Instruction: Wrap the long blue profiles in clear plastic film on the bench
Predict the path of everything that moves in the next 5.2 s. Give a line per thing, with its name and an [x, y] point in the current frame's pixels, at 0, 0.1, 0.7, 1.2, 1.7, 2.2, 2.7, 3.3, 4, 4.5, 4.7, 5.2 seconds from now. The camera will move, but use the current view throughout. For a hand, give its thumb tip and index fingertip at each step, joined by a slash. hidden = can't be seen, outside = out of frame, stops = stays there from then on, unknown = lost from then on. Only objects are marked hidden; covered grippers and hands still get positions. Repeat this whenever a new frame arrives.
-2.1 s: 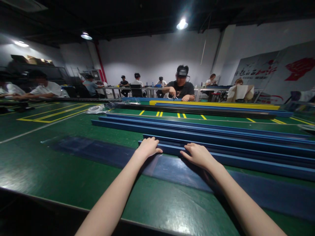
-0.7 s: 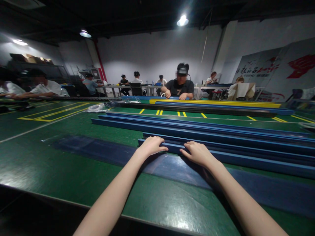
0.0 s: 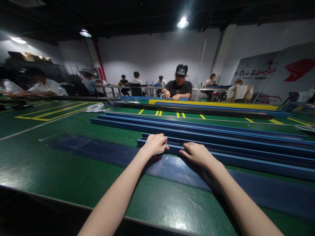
long blue channel profile: [224, 155] [225, 156] [228, 155] [226, 154] [221, 152] [217, 149] [212, 153] [206, 150] [201, 147] [198, 144] [199, 142] [197, 139]
left hand: [169, 147]/[164, 146] [168, 147]/[164, 146] [154, 144]/[151, 143] [173, 147]/[172, 146] [160, 142]/[159, 143] [155, 140]/[153, 141] [169, 146]/[167, 146] [160, 144]/[159, 142] [164, 141]/[162, 143] [161, 137]/[160, 139] [161, 137]/[159, 138] [160, 134]/[159, 136]
right hand: [181, 151]/[185, 152] [182, 151]/[185, 151] [191, 150]/[194, 151] [180, 148]/[183, 148] [187, 148]/[188, 148] [192, 147]/[196, 149] [183, 149]/[187, 150] [192, 148]/[195, 150] [190, 146]/[193, 147] [194, 146]/[195, 144] [193, 144]/[194, 142] [191, 138]/[193, 138]

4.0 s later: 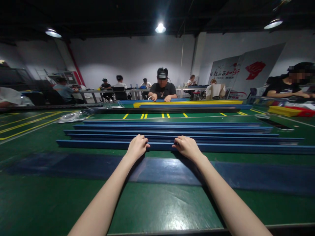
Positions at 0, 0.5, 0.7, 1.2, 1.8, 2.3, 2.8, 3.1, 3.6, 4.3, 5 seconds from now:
long blue channel profile: [183, 144] [181, 141] [181, 140] [180, 137] [178, 134] [175, 132] [167, 132] stops
long blue channel profile: [174, 126] [174, 126] [174, 126] [174, 126] [174, 126] [174, 126] [167, 104] [166, 105] [165, 101] [159, 97] [154, 132]
left hand: [148, 144]/[147, 146] [146, 141]/[145, 142] [145, 140]/[144, 141] [145, 137]/[144, 139] [143, 134]/[143, 135] [146, 132]/[143, 132] [154, 120]/[152, 122] [155, 119]/[153, 124] [154, 114]/[152, 119] [152, 107]/[149, 113] [147, 130]/[146, 136]
right hand: [174, 145]/[176, 145] [177, 144]/[178, 142] [177, 142]/[177, 141] [174, 137]/[176, 137] [171, 134]/[173, 134] [169, 128]/[173, 131] [174, 120]/[176, 123] [172, 119]/[175, 125] [173, 113]/[176, 120] [180, 109]/[182, 116] [180, 131]/[182, 138]

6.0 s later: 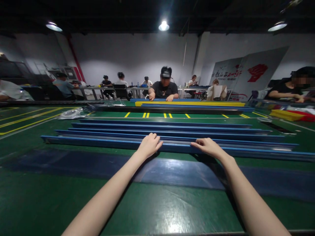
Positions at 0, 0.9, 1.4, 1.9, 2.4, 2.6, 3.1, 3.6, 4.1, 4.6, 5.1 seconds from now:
long blue channel profile: [170, 146] [146, 143] [141, 142] [136, 144] [128, 142] [128, 141] [126, 142] [126, 142] [131, 143] [135, 143] [135, 143]
left hand: [162, 142]/[158, 142] [155, 145]/[151, 144] [162, 145]/[162, 143] [169, 147]/[167, 146] [156, 144]/[153, 144] [154, 144]/[152, 144] [167, 147]/[163, 144] [167, 145]/[164, 145] [166, 147]/[165, 148] [181, 155]/[179, 154] [184, 161]/[178, 159]
right hand: [191, 142]/[197, 149] [189, 147]/[191, 148] [191, 145]/[196, 148] [181, 148]/[185, 148] [199, 146]/[202, 146] [201, 145]/[205, 147] [194, 146]/[197, 147] [192, 147]/[195, 147] [192, 149]/[196, 149] stops

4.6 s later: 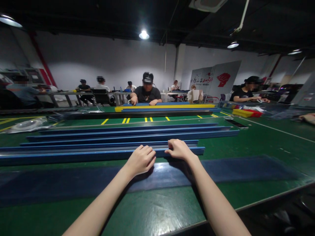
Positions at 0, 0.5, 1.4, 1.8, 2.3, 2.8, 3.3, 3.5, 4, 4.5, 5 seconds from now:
clear plastic film sheet: [145, 177] [145, 177] [145, 174] [145, 172] [142, 163] [137, 154] [133, 148] [130, 146] [125, 148] stops
left hand: [154, 158]/[153, 157] [158, 164]/[154, 162] [157, 157]/[152, 160] [158, 155]/[151, 160] [151, 147]/[145, 153] [151, 149]/[151, 145] [153, 154]/[154, 145] [151, 152]/[152, 143] [151, 152]/[151, 144] [151, 152]/[151, 144] [146, 146]/[141, 147]
right hand: [166, 151]/[170, 150] [166, 151]/[170, 150] [166, 151]/[169, 150] [166, 151]/[169, 150] [155, 151]/[160, 152] [164, 140]/[164, 143] [179, 135]/[178, 136] [183, 135]/[183, 135] [158, 148]/[157, 142] [164, 144]/[164, 139] [173, 138]/[176, 142]

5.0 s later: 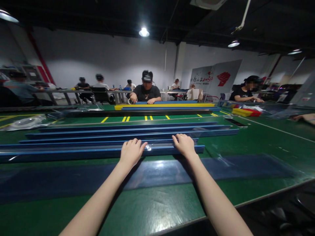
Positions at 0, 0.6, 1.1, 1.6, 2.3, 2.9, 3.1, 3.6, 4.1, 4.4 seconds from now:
left hand: [146, 144]/[141, 145] [151, 148]/[150, 143] [154, 151]/[153, 146] [149, 146]/[146, 145] [151, 146]/[148, 148] [155, 153]/[155, 146] [155, 151]/[154, 147] [146, 143]/[140, 148] [156, 154]/[158, 147] [154, 151]/[154, 148]
right hand: [173, 136]/[176, 140] [164, 141]/[168, 144] [166, 139]/[169, 143] [173, 138]/[174, 142] [166, 138]/[169, 143] [165, 141]/[167, 145] [166, 140]/[167, 144] [173, 135]/[175, 141] [165, 140]/[167, 145] [167, 139]/[168, 144]

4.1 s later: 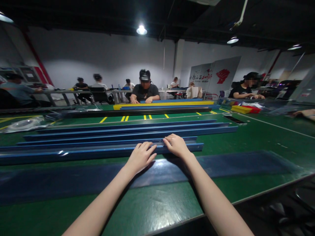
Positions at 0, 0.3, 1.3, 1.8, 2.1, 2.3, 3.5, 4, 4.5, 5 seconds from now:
long blue channel profile: [104, 151] [105, 152] [111, 150] [113, 150] stops
clear plastic film sheet: [123, 149] [123, 149] [126, 147] stops
left hand: [155, 153]/[156, 147] [153, 150]/[153, 147] [167, 149]/[168, 147] [173, 147]/[175, 146] [173, 150]/[176, 147] [173, 151]/[177, 147] [176, 152]/[177, 145] [176, 151]/[176, 148] stops
right hand: [164, 139]/[166, 144] [166, 138]/[167, 143] [202, 133]/[199, 141] [203, 135]/[201, 144] unknown

